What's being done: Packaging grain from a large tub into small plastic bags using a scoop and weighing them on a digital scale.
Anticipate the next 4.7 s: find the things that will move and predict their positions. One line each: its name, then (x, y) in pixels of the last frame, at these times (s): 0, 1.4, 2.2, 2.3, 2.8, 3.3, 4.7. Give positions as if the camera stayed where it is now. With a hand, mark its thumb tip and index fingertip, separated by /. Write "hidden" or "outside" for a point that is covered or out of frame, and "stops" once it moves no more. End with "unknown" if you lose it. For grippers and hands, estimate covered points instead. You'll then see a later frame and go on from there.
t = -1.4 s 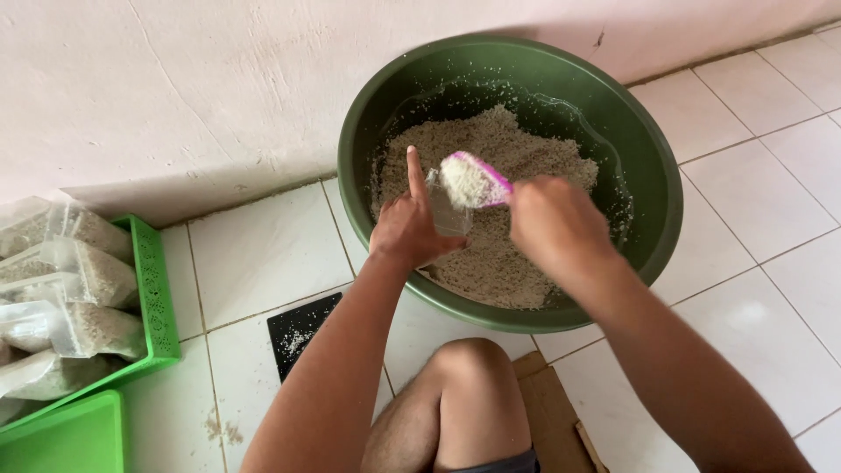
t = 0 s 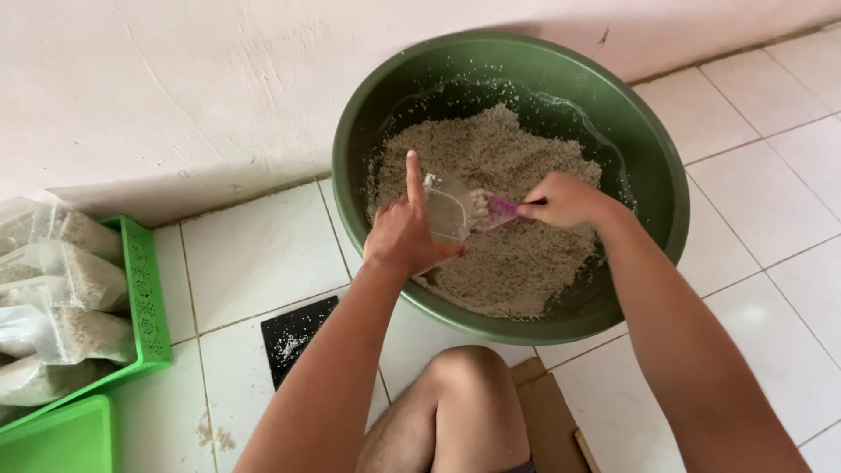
pink plastic scoop: (497, 209) (521, 224) (532, 224) (541, 213) (499, 180) (515, 188) (542, 190)
right hand: (522, 207)/(540, 220) (540, 226)/(540, 212) (561, 225)/(563, 234) (576, 218)/(574, 226) (543, 201)/(536, 194) (553, 194)/(562, 186) (575, 199)/(570, 205)

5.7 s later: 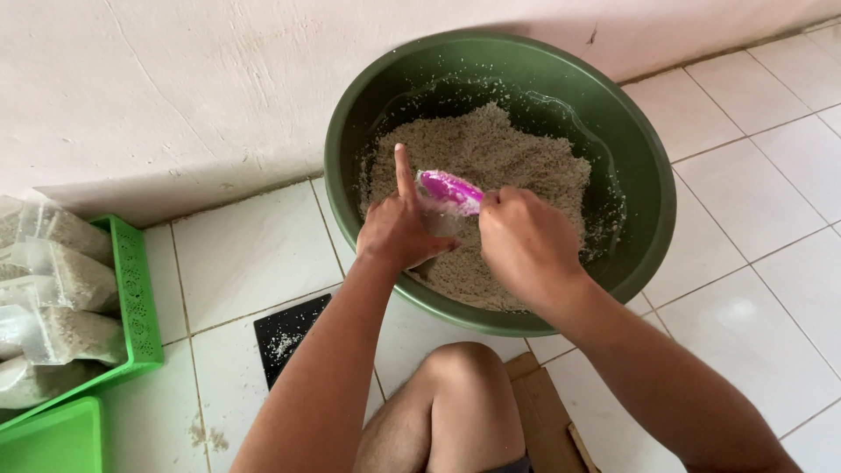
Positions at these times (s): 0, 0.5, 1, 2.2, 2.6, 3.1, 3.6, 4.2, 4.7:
pink plastic scoop: (453, 194) (488, 214) (469, 217) (484, 176) (491, 169) (485, 286) stops
left hand: (454, 241)/(397, 151) (455, 243)/(396, 152) (452, 242)/(396, 153) (450, 244)/(396, 153) (451, 242)/(396, 153) (433, 246)/(405, 159) (407, 219)/(391, 163) (411, 217)/(403, 182) (417, 218)/(406, 189)
right hand: (497, 219)/(498, 198) (501, 216)/(508, 219) (483, 214)/(489, 224) (530, 193)/(520, 179) (537, 196)/(539, 184) (466, 259)/(484, 246) (476, 211)/(477, 213) (481, 219)/(478, 218) (483, 213)/(482, 213)

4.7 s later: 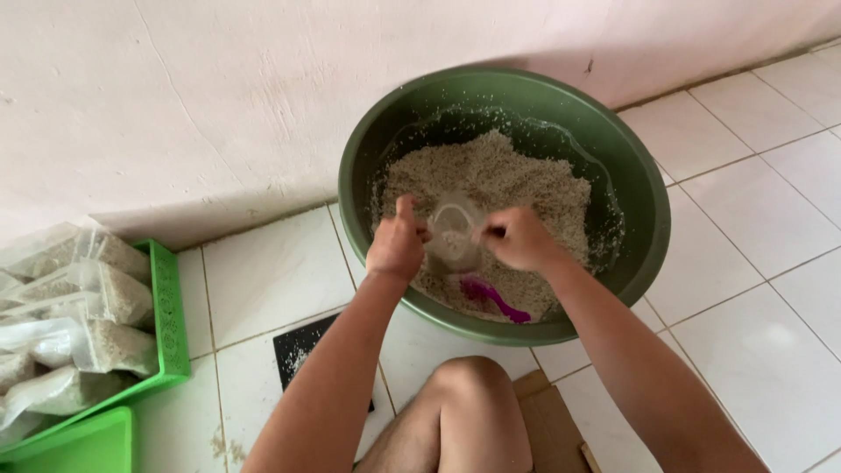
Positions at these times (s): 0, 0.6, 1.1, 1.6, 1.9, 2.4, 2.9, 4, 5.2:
pink plastic scoop: (490, 296) (490, 296) hidden hidden hidden hidden hidden (489, 258) (492, 188)
clear plastic zip bag: (453, 238) (463, 196) (312, 295) (305, 361) (310, 358) (316, 352) (315, 346) (299, 383) (319, 350)
left hand: (423, 231)/(412, 204) (421, 208)/(405, 172) (243, 315)/(191, 269) (281, 373)/(262, 346) (282, 382)/(272, 349) (284, 384)/(284, 353) (270, 380)/(274, 344) (262, 400)/(268, 376) (284, 377)/(276, 345)
right hand: (485, 226)/(484, 226) (495, 202)/(494, 202) (350, 278)/(356, 278) (327, 352)/(340, 359) (336, 360)/(338, 357) (347, 361)/(350, 350) (413, 336)/(399, 311) (504, 253)/(509, 261) (516, 196)/(524, 201)

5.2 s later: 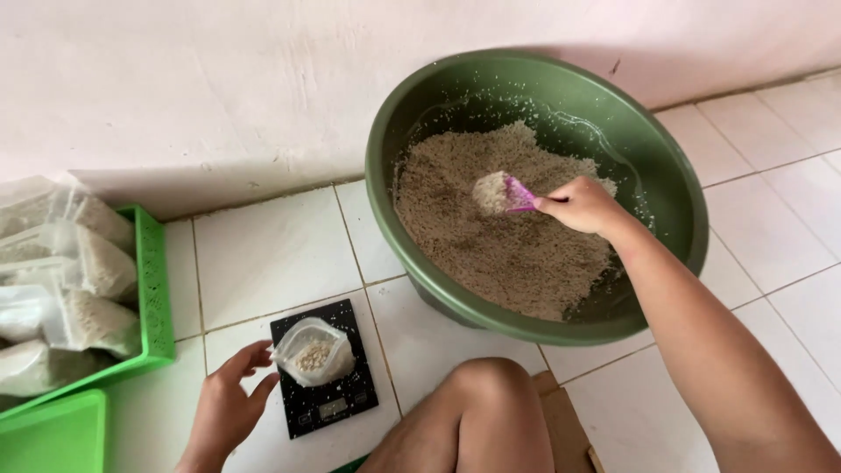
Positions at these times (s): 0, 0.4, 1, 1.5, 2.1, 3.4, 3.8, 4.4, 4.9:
pink plastic scoop: (511, 194) (528, 193) (373, 285) (335, 311) (336, 312) (471, 219) (483, 195) (499, 200) (402, 251)
left hand: (275, 382)/(267, 345) (285, 380)/(276, 345) (280, 379)/(269, 342) (286, 386)/(293, 347) (284, 386)/(291, 346) (264, 381)/(266, 345) (274, 378)/(272, 346) (277, 377)/(269, 349) (276, 370)/(262, 340)
right hand: (538, 204)/(543, 211) (556, 208)/(563, 208) (421, 299)/(419, 292) (372, 312)/(365, 303) (381, 305)/(373, 300) (489, 220)/(495, 227) (505, 199)/(511, 206) (526, 211)/(532, 224) (450, 270)/(446, 263)

